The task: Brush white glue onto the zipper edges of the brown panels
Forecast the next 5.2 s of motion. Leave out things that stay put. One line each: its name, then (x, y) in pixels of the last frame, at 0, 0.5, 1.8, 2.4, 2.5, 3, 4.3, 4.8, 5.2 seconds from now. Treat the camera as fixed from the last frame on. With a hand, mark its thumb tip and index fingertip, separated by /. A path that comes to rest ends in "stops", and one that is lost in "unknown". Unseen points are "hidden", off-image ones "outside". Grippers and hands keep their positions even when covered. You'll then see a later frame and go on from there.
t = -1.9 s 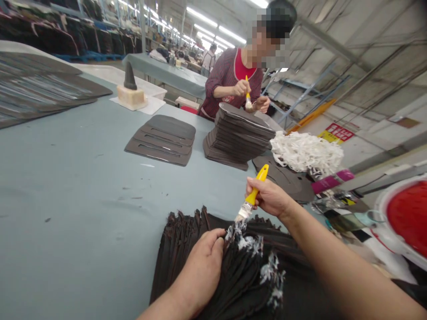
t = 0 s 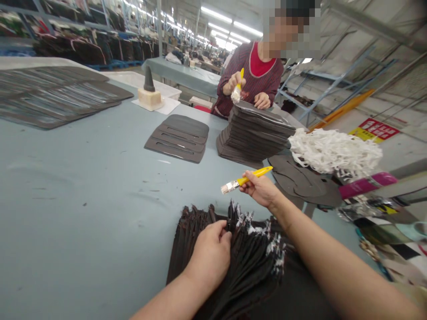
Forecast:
yellow-handled glue brush: (245, 180) (261, 187) (222, 196) (230, 184) (229, 190) (244, 190) (229, 201) (229, 195) (230, 198)
stack of dark brown zippered panels: (237, 267) (240, 268) (235, 270) (235, 271) (235, 272) (235, 278) (238, 278) stops
left hand: (228, 232)/(232, 226) (225, 238)/(240, 230) (216, 241)/(225, 239) (217, 243)/(225, 241) (215, 245)/(222, 238) (215, 249)/(223, 243) (218, 258)/(227, 257) (217, 259)/(222, 259) (221, 263)/(229, 268)
right hand: (245, 172)/(246, 177) (254, 176)/(259, 182) (220, 190)/(223, 192) (228, 176)/(230, 182) (228, 180)/(230, 186) (239, 182)/(244, 188) (224, 193)/(228, 199) (225, 188)/(228, 192) (227, 188)/(229, 194)

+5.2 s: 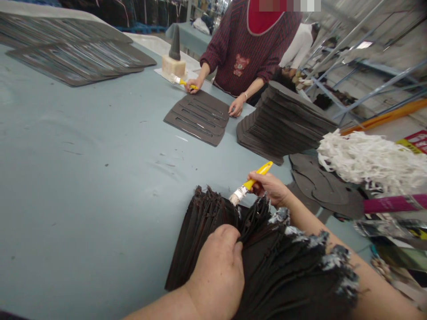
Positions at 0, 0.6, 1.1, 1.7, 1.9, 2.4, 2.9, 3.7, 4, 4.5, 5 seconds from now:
yellow-handled glue brush: (250, 184) (252, 186) (255, 183) (239, 181) (239, 186) (242, 182) (247, 181) (229, 185) (232, 181) (232, 181) (241, 184)
stack of dark brown zippered panels: (257, 262) (257, 265) (256, 262) (254, 263) (253, 261) (252, 262) (251, 264) (249, 262) (248, 262) (245, 261) (242, 259)
left hand: (237, 244)/(244, 251) (237, 247)/(248, 249) (233, 246)/(242, 250) (229, 245)/(237, 245) (229, 243)/(235, 242) (229, 243)/(239, 247) (229, 245)/(235, 228) (225, 243)/(229, 226) (224, 241)/(227, 224) (223, 238)/(220, 219) (221, 243)/(228, 221)
right hand: (249, 173)/(248, 180) (250, 176)/(253, 184) (255, 172)/(257, 181) (241, 177)/(240, 178) (241, 179)/(239, 182) (247, 174)/(242, 178) (256, 167)/(248, 178) (234, 180)/(229, 182) (235, 177)/(231, 178) (235, 177)/(231, 177) (247, 174)/(243, 182)

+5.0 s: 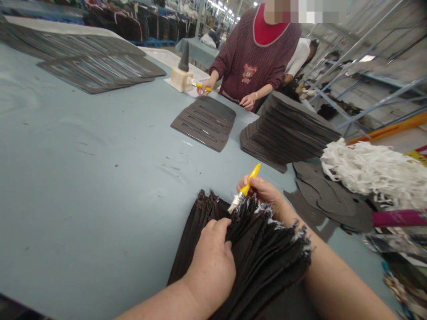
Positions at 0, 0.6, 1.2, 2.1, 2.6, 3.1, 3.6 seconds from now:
yellow-handled glue brush: (245, 188) (244, 188) (230, 188) (242, 178) (239, 180) (251, 181) (245, 182)
right hand: (250, 179)/(246, 186) (250, 177)/(246, 186) (234, 183)/(228, 184) (247, 171)/(242, 174) (246, 175)/(242, 178) (252, 170)/(252, 180) (245, 170)/(247, 180)

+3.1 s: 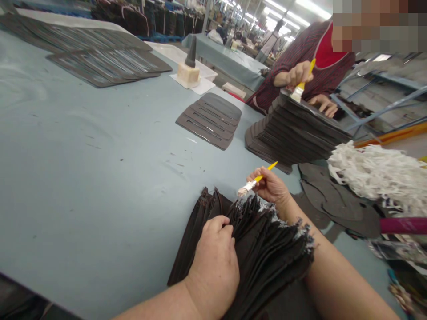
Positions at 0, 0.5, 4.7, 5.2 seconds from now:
yellow-handled glue brush: (256, 180) (250, 180) outside outside
stack of dark brown zippered panels: (247, 262) (246, 262) (238, 287) (238, 287)
right hand: (258, 169)/(258, 179) (251, 168)/(252, 178) outside outside

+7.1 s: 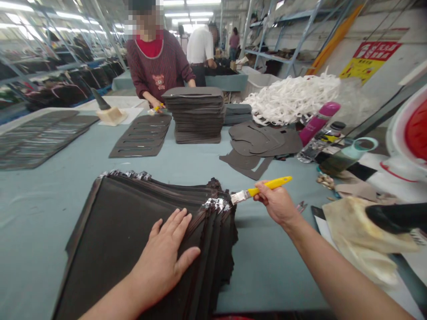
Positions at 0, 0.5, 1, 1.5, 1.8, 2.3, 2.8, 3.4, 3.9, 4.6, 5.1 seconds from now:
yellow-handled glue brush: (258, 189) (225, 197) (225, 199) (228, 203) (227, 199) (225, 190) (217, 184) (241, 180) (225, 186) (235, 178) (239, 181)
stack of dark brown zippered panels: (147, 244) (154, 250) (154, 252) (151, 253) (148, 252) (152, 246) (154, 244) stops
left hand: (194, 244)/(193, 217) (197, 234)/(196, 213) (195, 231)/(193, 213) (194, 225)/(187, 223) (192, 226)/(186, 226) (191, 224)/(193, 219) (190, 224)/(191, 219) (189, 219)/(189, 219) (185, 219)/(183, 219) (187, 211)/(193, 208) (199, 206)/(201, 206)
right hand: (258, 184)/(259, 186) (218, 189)/(222, 197) (219, 197)/(221, 202) (222, 199)/(223, 202) (226, 200)/(227, 201) (220, 185)/(223, 190) (210, 179)/(214, 184) (235, 173)/(237, 177) (220, 182)/(220, 187) (230, 173)/(230, 179) (230, 179)/(231, 184)

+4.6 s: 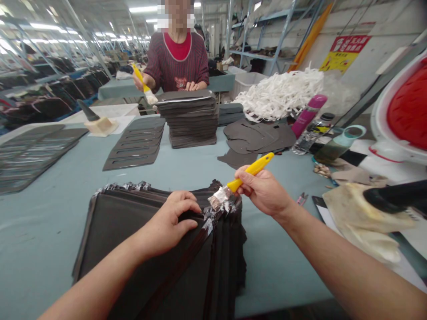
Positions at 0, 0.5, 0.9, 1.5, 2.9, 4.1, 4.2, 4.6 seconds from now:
yellow-handled glue brush: (240, 180) (244, 182) (253, 178) (252, 179) (263, 182) (258, 192) (265, 188) (270, 185)
stack of dark brown zippered panels: (160, 255) (163, 253) (165, 247) (167, 247) (169, 243) (178, 241) (178, 240) (181, 235)
left hand: (195, 219)/(200, 215) (205, 211)/(206, 211) (204, 214)/(201, 214) (207, 212)/(209, 215) (212, 209)/(212, 209) (219, 206)/(221, 206) (218, 206)/(220, 206) (217, 206)/(215, 207)
right hand: (235, 175)/(235, 180) (235, 180)/(236, 186) (244, 173)/(244, 179) (249, 172)/(246, 178) (256, 176)/(254, 182) (256, 185)/(254, 192) (261, 183)/(258, 189) (266, 181)/(262, 186)

